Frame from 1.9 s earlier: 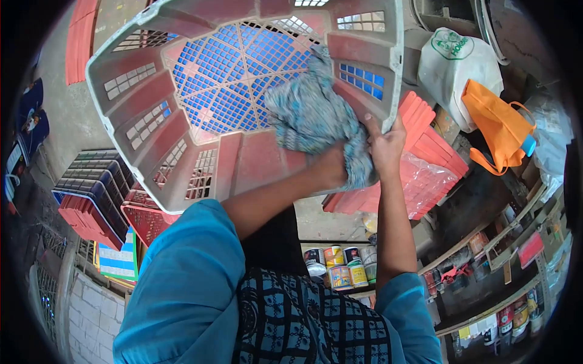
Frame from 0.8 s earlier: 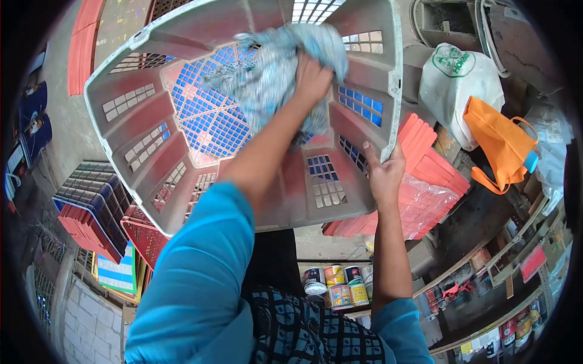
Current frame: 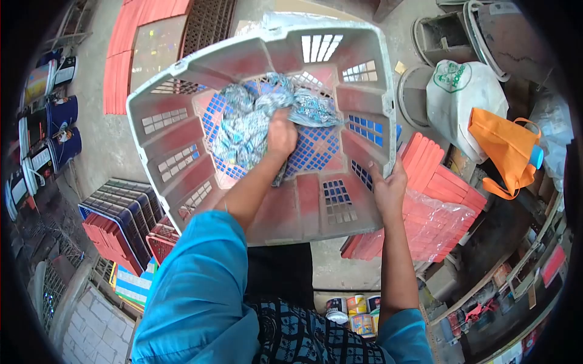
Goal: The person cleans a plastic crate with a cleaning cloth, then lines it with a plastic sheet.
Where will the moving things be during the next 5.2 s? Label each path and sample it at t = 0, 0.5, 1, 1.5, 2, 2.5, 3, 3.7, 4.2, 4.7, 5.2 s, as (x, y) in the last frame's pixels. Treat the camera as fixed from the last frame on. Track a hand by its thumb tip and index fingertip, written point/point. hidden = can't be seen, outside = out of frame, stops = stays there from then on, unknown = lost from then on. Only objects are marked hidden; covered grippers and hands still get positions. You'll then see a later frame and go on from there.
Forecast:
grey and pink plastic crate: (266, 135) (270, 129) (270, 129) (259, 147) (259, 147) (254, 155) (225, 168) (202, 162) (190, 163) (196, 164) (190, 165)
blue patterned cleaning cloth: (260, 120) (290, 86) (285, 82) (223, 131) (272, 123) (287, 140) (255, 158) (162, 146) (172, 155) (186, 184) (220, 198)
left hand: (286, 117)/(289, 109) (279, 51)/(289, 43) (309, 82)/(296, 69) (227, 127)/(221, 120) (327, 145)/(323, 129) (281, 204)/(279, 196) (162, 206)/(134, 187) (162, 201)/(142, 177) (145, 192)/(142, 177) (148, 190)/(145, 176) (149, 187)/(139, 175)
right hand: (375, 163)/(382, 153) (376, 166)/(385, 152) (376, 169)/(383, 157) (368, 164)/(374, 152) (365, 164)/(373, 151) (365, 163)/(373, 149) (237, 201)/(225, 182) (133, 153)/(140, 148) (155, 169)/(157, 161) (177, 203)/(175, 195) (210, 227)/(214, 217)

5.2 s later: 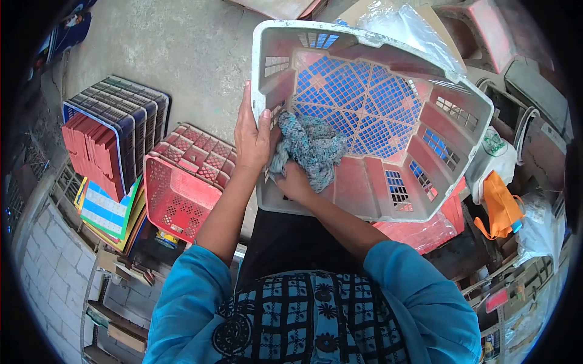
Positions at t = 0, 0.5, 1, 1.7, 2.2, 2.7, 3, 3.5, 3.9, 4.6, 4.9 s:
grey and pink plastic crate: (364, 121) (363, 121) (362, 121) (363, 126) (362, 129) (357, 130) (356, 128) (357, 129) (359, 127) (363, 126) (366, 127)
blue patterned cleaning cloth: (308, 147) (311, 151) (335, 154) (316, 100) (331, 86) (340, 89) (367, 100) (430, 104) (361, 103) (342, 139) (356, 170)
left hand: (265, 109)/(247, 84) (266, 109)/(248, 84) (269, 110)/(246, 85) (272, 108)/(255, 79) (268, 107)/(255, 81) (270, 118)/(254, 81) (265, 124)/(252, 88) (264, 123)/(257, 98) (267, 118)/(256, 92) stops
right hand: (282, 173)/(286, 163) (283, 189)/(281, 183) (336, 181)/(333, 177) (304, 71)/(307, 61) (295, 89)/(298, 72) (309, 92)/(309, 88) (383, 101)/(385, 98) (481, 113)/(487, 107) (340, 126)/(340, 123) (359, 167)/(357, 164) (366, 205)/(364, 201)

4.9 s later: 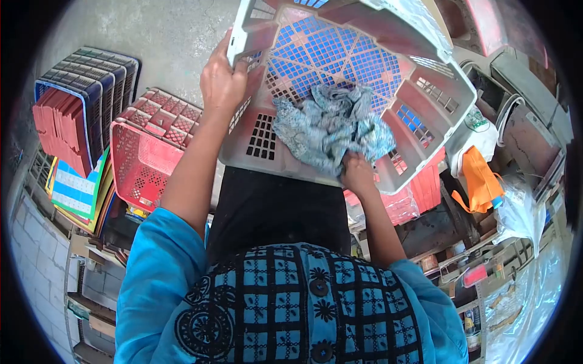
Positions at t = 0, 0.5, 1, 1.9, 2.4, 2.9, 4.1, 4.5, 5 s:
grey and pink plastic crate: (344, 86) (344, 88) (342, 92) (336, 96) (336, 96) (337, 97) (342, 92) (344, 94) (348, 94)
blue patterned cleaning cloth: (332, 127) (314, 132) (309, 106) (334, 115) (344, 111) (360, 112) (403, 115) (376, 97) (415, 129)
left hand: (237, 60)/(227, 34) (241, 58)/(232, 35) (245, 56)/(233, 35) (297, 203)/(296, 199) (337, 120)/(336, 99) (402, 122)/(398, 118) (441, 140)/(443, 136) (396, 125)/(397, 121) (424, 171)/(429, 164)
right hand: (344, 164)/(341, 160) (314, 177)/(309, 171) (294, 118)/(291, 114) (354, 142)/(352, 137) (420, 166)/(440, 159) (420, 157)/(442, 151) (424, 160)/(443, 152) (428, 158)/(442, 151) (437, 169)/(433, 152)

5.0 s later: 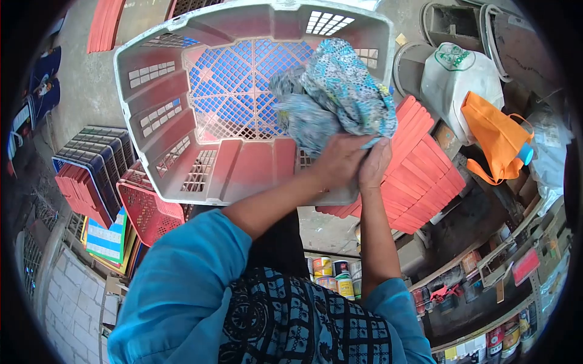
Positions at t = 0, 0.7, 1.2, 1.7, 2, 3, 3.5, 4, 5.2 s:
grey and pink plastic crate: (255, 100) (253, 100) (258, 106) (254, 105) (254, 104) (236, 103) (237, 97) (224, 92) (229, 97)
blue patterned cleaning cloth: (335, 98) (322, 105) (306, 118) (289, 116) (302, 124) (207, 124) (191, 142) (177, 131) (225, 124)
left hand: (360, 147)/(369, 134) (339, 160)/(349, 149) (335, 154)/(335, 155) (318, 164)/(321, 144) (329, 178)/(335, 163) (141, 168)/(132, 155) (148, 166)/(156, 160) (154, 175)/(138, 149) (163, 169)/(154, 151)
right hand: (386, 137)/(381, 117) (389, 136)/(385, 113) (384, 134)/(384, 113) (379, 130)/(383, 111) (372, 125)/(380, 113) (194, 145)/(190, 125) (164, 164)/(171, 161) (162, 122)/(160, 114) (195, 155)/(195, 155)

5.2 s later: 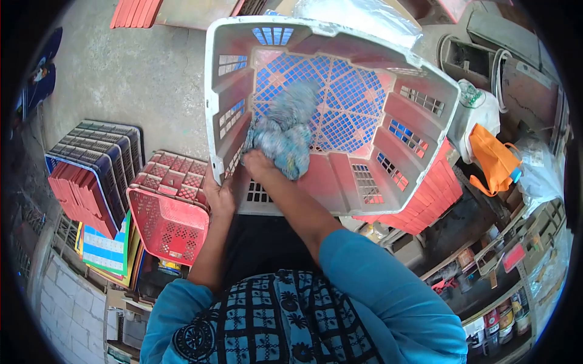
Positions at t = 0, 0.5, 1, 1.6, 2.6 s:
grey and pink plastic crate: (323, 116) (326, 139) (290, 333) (290, 333) hidden
blue patterned cleaning cloth: (284, 135) (306, 194) (297, 317) (179, 337) outside
left hand: (228, 180)/(216, 158) (223, 177)/(208, 160) (248, 329)/(273, 312) (184, 348)/(182, 344) (213, 338)/(210, 330)
right hand: (250, 165)/(248, 164) (291, 218)/(282, 216) outside/(264, 358) (198, 335)/(184, 326) outside

